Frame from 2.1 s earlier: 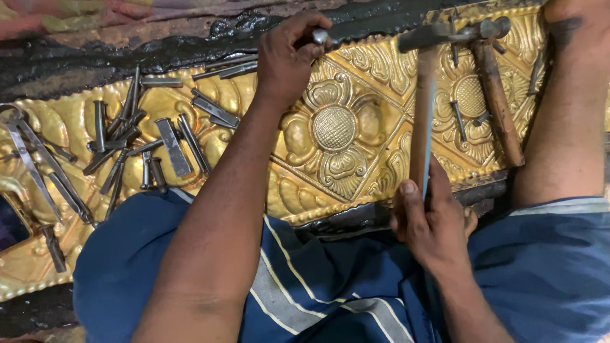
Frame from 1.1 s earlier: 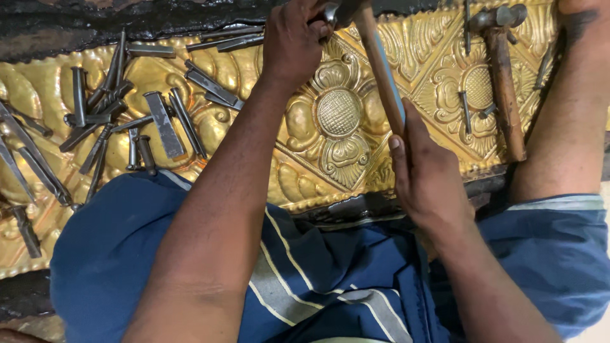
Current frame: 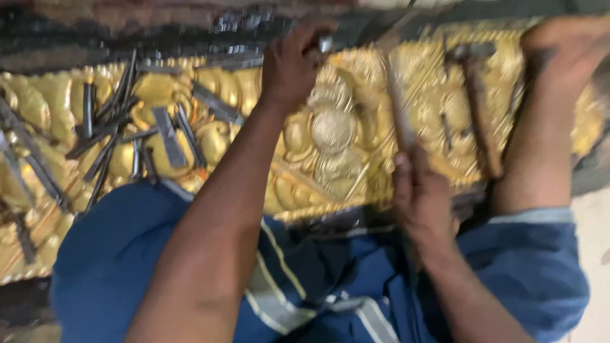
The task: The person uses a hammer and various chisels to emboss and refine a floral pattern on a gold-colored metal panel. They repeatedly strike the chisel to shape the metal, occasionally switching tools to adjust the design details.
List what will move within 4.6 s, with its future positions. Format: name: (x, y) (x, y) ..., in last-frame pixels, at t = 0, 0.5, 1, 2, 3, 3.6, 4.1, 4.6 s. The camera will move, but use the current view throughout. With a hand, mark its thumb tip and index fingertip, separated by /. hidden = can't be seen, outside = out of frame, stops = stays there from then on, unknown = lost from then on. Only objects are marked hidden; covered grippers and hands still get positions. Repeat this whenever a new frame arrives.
cross-peen hammer with light wooden handle: (397, 105) (524, 93) (398, 113) (447, 187) (409, 109) (377, 122) (384, 122) (409, 128)
short thick steel punch: (323, 46) (320, 50) (315, 51) (325, 57) (319, 59) (329, 70) (325, 66) (297, 35)
left hand: (317, 54)/(326, 24) (316, 54)/(327, 24) (318, 52)/(324, 32) (315, 55)/(328, 29) (313, 60)/(328, 25) (315, 63)/(333, 29) (311, 54)/(327, 17) (319, 37)/(318, 19)
right hand: (393, 160)/(402, 141) (497, 162)/(502, 145) (396, 182)/(410, 154) (404, 145)/(405, 122) (405, 185)/(417, 168) (388, 170)/(398, 153) (389, 173)/(401, 154) (404, 178)/(411, 158)

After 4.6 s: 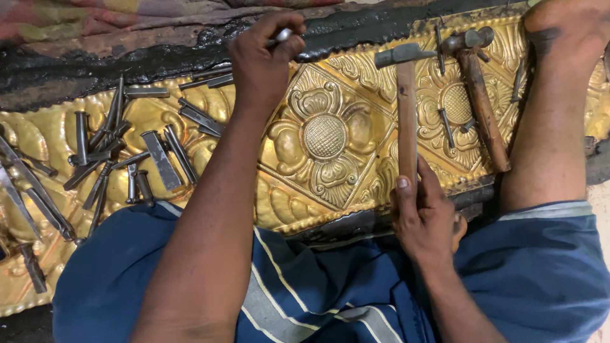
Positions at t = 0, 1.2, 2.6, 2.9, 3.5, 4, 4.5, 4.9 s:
cross-peen hammer with light wooden handle: (407, 124) (450, 83) (500, 88) (420, 92) (337, 159) (335, 160) (333, 157) (338, 155)
short thick steel punch: (281, 37) (306, 54) (309, 60) (317, 20) outside (338, 62) stops
left hand: (305, 37)/(301, 19) (303, 57)/(310, 16) (304, 69)/(309, 24) (308, 35)/outside outside (284, 15)/outside (62, 88)/(53, 73) (125, 123)/(109, 108)
right hand: (403, 178)/(412, 155) (444, 156)/(475, 119) (427, 162)/(453, 123) (413, 163)/(432, 131) (364, 211)/(358, 182) (356, 211)/(348, 182) (350, 209)/(345, 183) (353, 206)/(349, 182)

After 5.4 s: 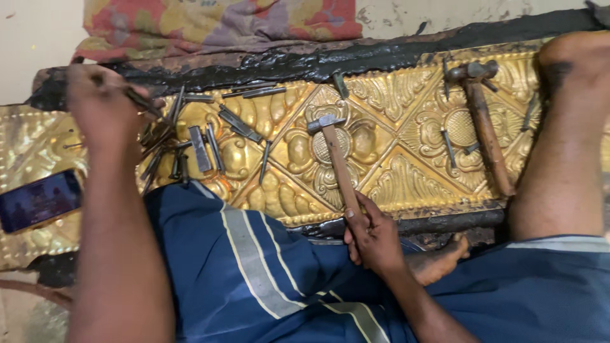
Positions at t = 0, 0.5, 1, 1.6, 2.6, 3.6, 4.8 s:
cross-peen hammer with light wooden handle: (340, 170) (356, 133) (433, 137) (397, 129) (305, 42) (391, 38) (352, 37)
short thick steel punch: (340, 86) (340, 86) (394, 86) (355, 103) stops
slim dark steel chisel: (140, 101) (273, 86) (272, 83) (290, 74) (308, 82) (316, 84) (311, 74)
left hand: (114, 64)/(110, 63) (270, 70)/(260, 65) (276, 65)/(270, 70) (302, 86)/(293, 80) (309, 93)/(303, 71) (318, 93)/(308, 78) (316, 89)/(312, 81)
right hand: (350, 212)/(350, 193) (363, 176)/(373, 150) (417, 189)/(436, 167) (399, 197)/(414, 161) (356, 128)/(326, 73) (433, 151)/(429, 100) (408, 137)/(393, 86)

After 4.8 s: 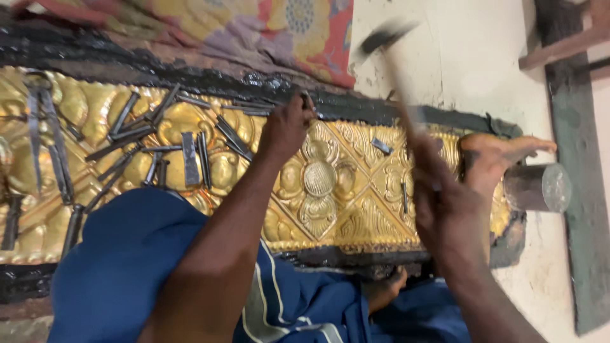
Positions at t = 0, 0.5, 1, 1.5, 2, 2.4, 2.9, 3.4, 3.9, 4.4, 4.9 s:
cross-peen hammer with light wooden handle: (402, 100) (467, 101) (547, 101) (456, 102) (460, 102) (463, 103) (468, 103) (356, 123) (380, 116) (362, 120) (398, 180)
slim dark steel chisel: (307, 103) (312, 110) (310, 111) (308, 107) (314, 109) (313, 108) (311, 104) (311, 106) (307, 109) (314, 108) (322, 96)
left hand: (308, 118)/(307, 109) (308, 122)/(310, 106) (308, 109)/(310, 112) (310, 116)/(308, 104) (308, 121)/(311, 96) (306, 122)/(310, 103) (308, 117)/(312, 103) (307, 120)/(314, 94) (311, 118)/(310, 104) (307, 115)/(313, 94) (322, 110)/(320, 98)
right hand: (424, 184)/(435, 147) (545, 189)/(517, 200) (461, 194)/(487, 163) (447, 185)/(475, 146) (447, 176)/(462, 157) (469, 183)/(497, 152) (457, 181)/(489, 139) (451, 164)/(454, 164) (419, 174)/(426, 148) (420, 171)/(440, 133) (393, 234)/(409, 210)

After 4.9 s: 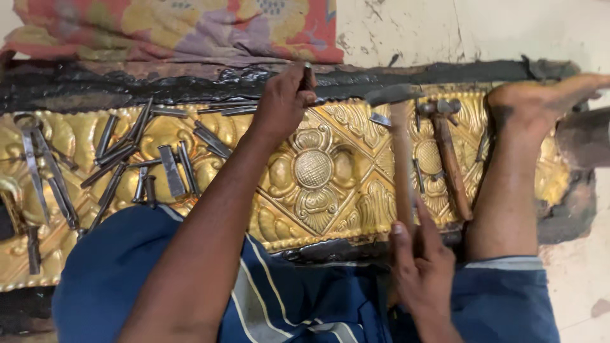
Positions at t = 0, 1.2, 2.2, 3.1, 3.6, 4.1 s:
cross-peen hammer with light wooden handle: (402, 162) (380, 133) (551, 173) (430, 132) hidden hidden
slim dark steel chisel: (307, 77) (319, 91) (322, 91) (320, 84) (326, 94) (328, 95)
left hand: (311, 93)/(304, 80) (308, 99)/(321, 74) (306, 101)/(321, 81) (319, 95)/(318, 89) (311, 97)/(326, 90) (315, 97)/(331, 86)
right hand: (399, 226)/(419, 196) (416, 184)/(419, 159) (474, 193)/(491, 173) (419, 208)/(439, 179) (454, 189)/(476, 156) (436, 182)/(455, 149)

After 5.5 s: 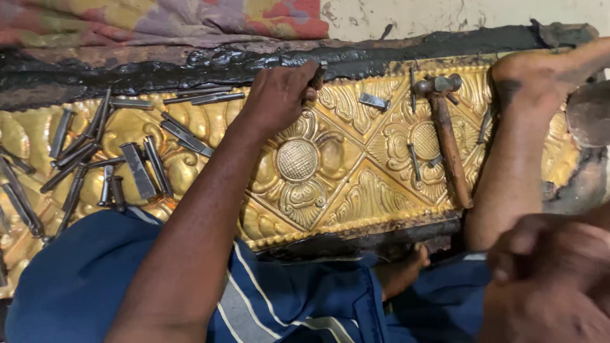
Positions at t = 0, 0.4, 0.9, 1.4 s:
left hand: (304, 84)/(316, 69) (319, 80)/(313, 73) (305, 84)/(321, 75) (311, 90)/(320, 76)
right hand: (431, 175)/(447, 140) (425, 207)/(448, 170) (439, 173)/(467, 130) (427, 177)/(446, 138)

